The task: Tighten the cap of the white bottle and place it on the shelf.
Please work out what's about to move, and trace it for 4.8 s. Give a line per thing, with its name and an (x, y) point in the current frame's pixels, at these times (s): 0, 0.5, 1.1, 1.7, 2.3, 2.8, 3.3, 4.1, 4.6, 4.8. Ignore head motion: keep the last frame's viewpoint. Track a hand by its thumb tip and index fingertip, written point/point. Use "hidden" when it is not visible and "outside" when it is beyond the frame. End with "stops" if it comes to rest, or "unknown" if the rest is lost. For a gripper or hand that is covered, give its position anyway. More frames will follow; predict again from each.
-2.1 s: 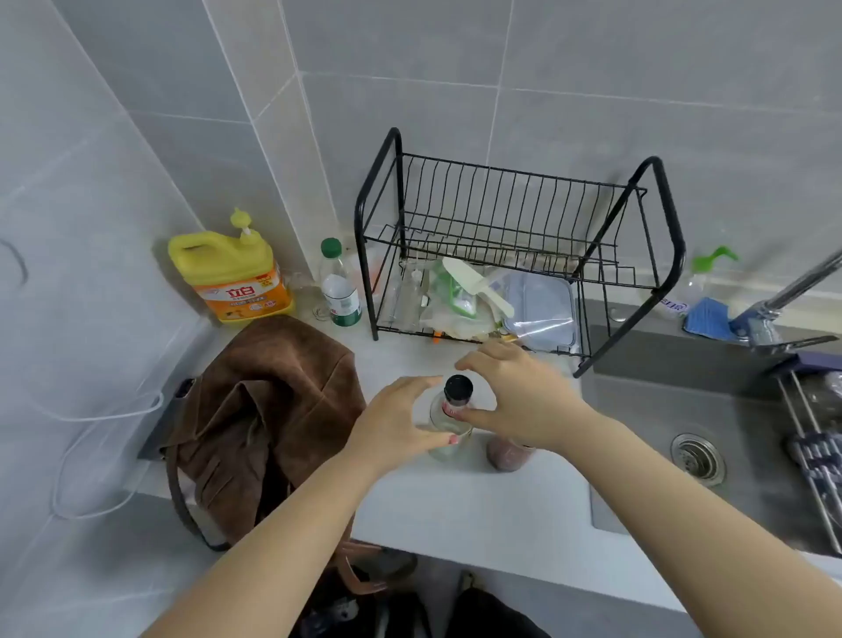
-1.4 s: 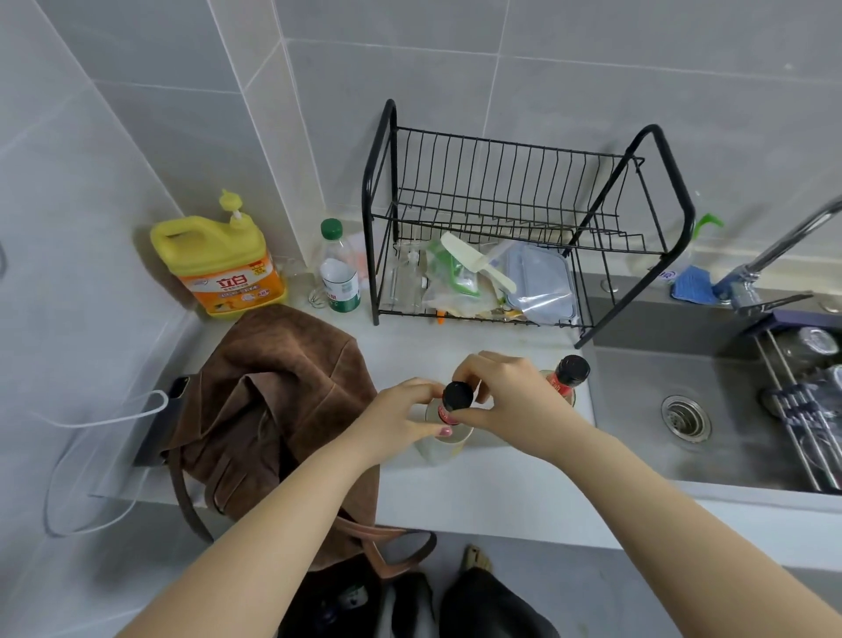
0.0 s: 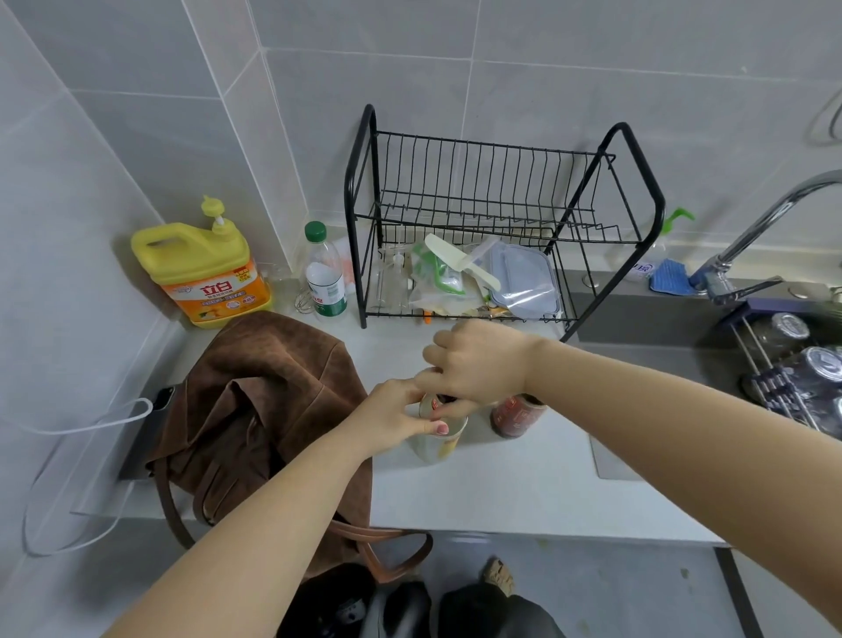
clear white bottle with yellow label and black cap: (438, 430) (436, 428) (450, 395) (507, 151) (492, 82) (465, 120) stops
left hand: (453, 429)/(463, 392) (451, 426)/(452, 404) (453, 392)/(464, 365) (543, 74)/(537, 50) (520, 24)/outside (486, 79)/(479, 55) (493, 71)/(482, 55) (454, 47)/(422, 29) (486, 176)/(479, 150) (520, 270)/(509, 243)
right hand: (426, 398)/(444, 370) (435, 380)/(465, 390) (427, 361)/(478, 341) (499, 195)/(514, 138) (483, 115)/(494, 84) (457, 149)/(470, 122) (455, 151)/(469, 121) (493, 123)/(507, 91) (563, 157)/(566, 151) (559, 233)/(567, 231)

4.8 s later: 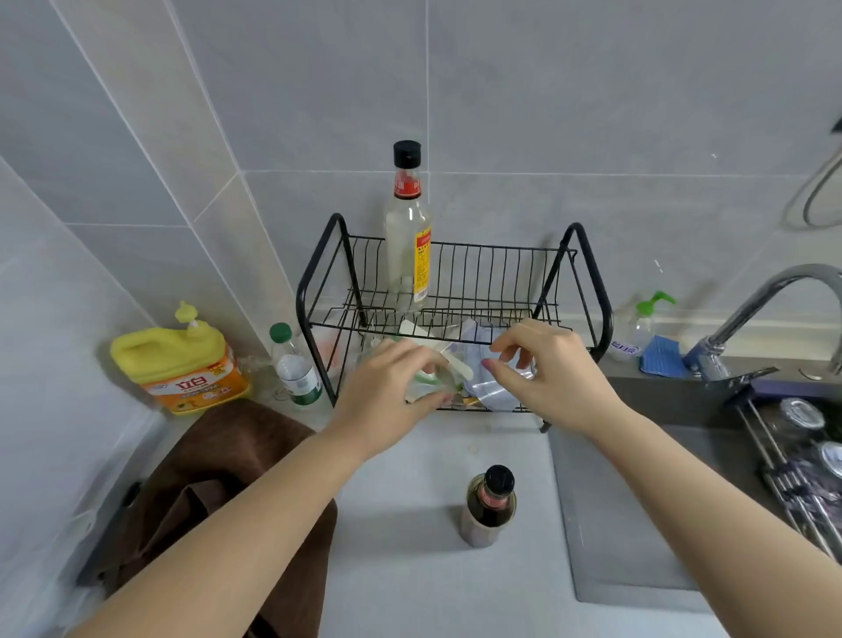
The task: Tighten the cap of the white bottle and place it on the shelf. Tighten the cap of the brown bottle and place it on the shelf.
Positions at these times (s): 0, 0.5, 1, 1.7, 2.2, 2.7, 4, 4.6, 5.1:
brown soy sauce bottle with red label and black cap: (488, 508) (487, 504) (482, 476) (480, 473) (479, 472) (479, 474) (489, 428) (507, 228) (493, 262)
left hand: (451, 396)/(443, 364) (505, 539)/(494, 490) (482, 488)/(485, 456) (494, 477)/(485, 451) (493, 474)/(489, 450) (491, 478)/(490, 447) (502, 414)/(509, 383) (557, 145)/(551, 113) (533, 202)/(519, 180)
right hand: (485, 361)/(497, 357) (484, 503)/(494, 471) (474, 454)/(493, 432) (478, 429)/(505, 428) (462, 428)/(505, 427) (478, 434)/(497, 428) (496, 468)/(501, 411) (511, 254)/(523, 207) (499, 278)/(507, 236)

